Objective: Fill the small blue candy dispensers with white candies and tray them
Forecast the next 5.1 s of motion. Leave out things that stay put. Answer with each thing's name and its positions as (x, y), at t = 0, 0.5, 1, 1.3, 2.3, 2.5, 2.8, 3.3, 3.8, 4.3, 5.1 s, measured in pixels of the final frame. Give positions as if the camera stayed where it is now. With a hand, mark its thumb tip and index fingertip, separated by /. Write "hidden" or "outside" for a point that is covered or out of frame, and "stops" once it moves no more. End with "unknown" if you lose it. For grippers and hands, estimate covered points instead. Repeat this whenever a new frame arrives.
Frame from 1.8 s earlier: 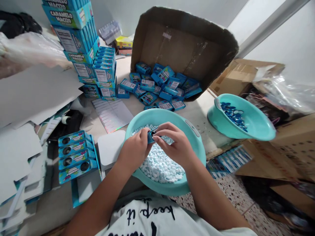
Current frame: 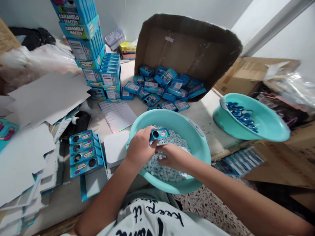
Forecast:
small blue candy dispenser: (159, 134) (158, 139) (160, 137) (160, 138) (160, 139) (160, 140) (160, 138) (162, 138) (162, 134) (151, 128) (158, 135)
handful of white candies: hidden (168, 133) (169, 123) (166, 125) (162, 130) (162, 131) (160, 132) hidden hidden hidden hidden
left hand: (154, 141)/(155, 130) (155, 143)/(158, 135) (154, 142)/(157, 134) (156, 144)/(158, 137) (158, 145)/(159, 136) (158, 144)/(159, 136) (158, 143)/(160, 130) (159, 142)/(161, 132) (158, 140)/(156, 129) (153, 134)/(145, 123) (154, 141)/(155, 130)
right hand: (162, 161)/(154, 157) (160, 139)/(160, 137) (155, 122)/(162, 121) (159, 114)/(168, 117) (167, 113)/(170, 127) (169, 113)/(171, 129) (179, 107)/(171, 128) (194, 109)/(164, 124) (184, 116)/(155, 115) (153, 162)/(153, 140) (167, 132)/(168, 131)

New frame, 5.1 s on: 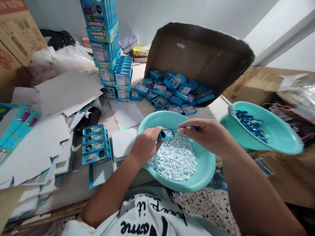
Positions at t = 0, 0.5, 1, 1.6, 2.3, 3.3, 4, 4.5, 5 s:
small blue candy dispenser: (165, 134) (167, 137) (165, 137) (164, 132) (165, 132) (126, 136) stops
left hand: (161, 140)/(162, 130) (164, 144)/(164, 132) (164, 144)/(163, 132) (164, 139)/(161, 128) (163, 138)/(161, 128) (122, 140)/(117, 125) (83, 148)/(84, 146) (93, 143)/(93, 141) (121, 145)/(119, 130)
right hand: (175, 131)/(175, 132) (165, 121)/(164, 122) (163, 125)/(164, 125) (172, 128)/(168, 128) (172, 125)/(168, 123) (160, 154)/(155, 142) (159, 159)/(153, 148) (161, 156)/(159, 153) (160, 159)/(157, 155)

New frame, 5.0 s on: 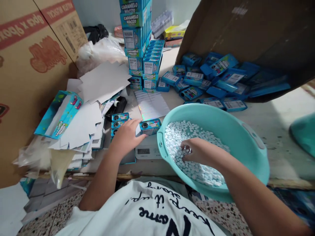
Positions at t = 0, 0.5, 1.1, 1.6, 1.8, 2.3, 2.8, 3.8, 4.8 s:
small blue candy dispenser: (150, 127) (150, 127) (143, 127) (147, 127) (149, 127) stops
left hand: (144, 134)/(143, 120) (138, 134)/(139, 122) (141, 133)/(139, 122) (138, 133)/(139, 122) (137, 133)/(138, 122) (138, 132)/(139, 122) (136, 135)/(139, 130) (139, 123)/(140, 121) (126, 125)/(122, 114)

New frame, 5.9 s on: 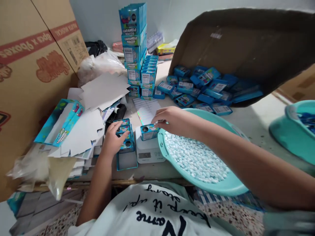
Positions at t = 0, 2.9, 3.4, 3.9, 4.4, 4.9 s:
left hand: (127, 130)/(123, 122) (133, 128)/(127, 121) (133, 128)/(127, 121) (128, 130)/(126, 124) (127, 130)/(126, 125) (149, 136)/(150, 122)

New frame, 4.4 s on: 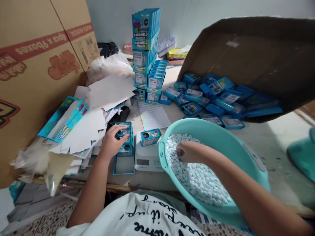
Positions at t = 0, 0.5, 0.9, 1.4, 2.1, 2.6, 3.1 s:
small blue candy dispenser: (151, 137) (153, 136) (133, 142) (69, 157) (75, 159) (77, 178) (113, 170)
small blue candy dispenser: (125, 149) (125, 149) (125, 149) (125, 149) (118, 150) (118, 166) (123, 153)
left hand: (127, 134)/(127, 128) (148, 142)/(151, 128) (135, 146)/(132, 132) (71, 159)/(56, 159) (72, 165)/(62, 169) (70, 191)/(61, 185) (108, 179)/(104, 176)
right hand: (184, 159)/(180, 160) (182, 159)/(180, 161) (182, 158)/(180, 160) (137, 158)/(138, 153) (128, 151)/(128, 150) (121, 151)/(125, 154) (115, 143)/(117, 146)

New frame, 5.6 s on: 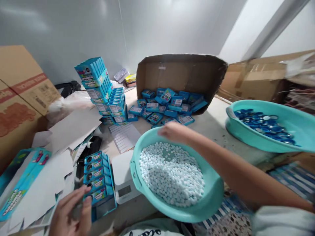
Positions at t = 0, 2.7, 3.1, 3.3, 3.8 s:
small blue candy dispenser: (155, 118) (163, 151) (167, 160) (168, 160) (165, 161)
left hand: (96, 197)/(92, 190) (156, 157)/(152, 149) (158, 161)/(157, 152) stops

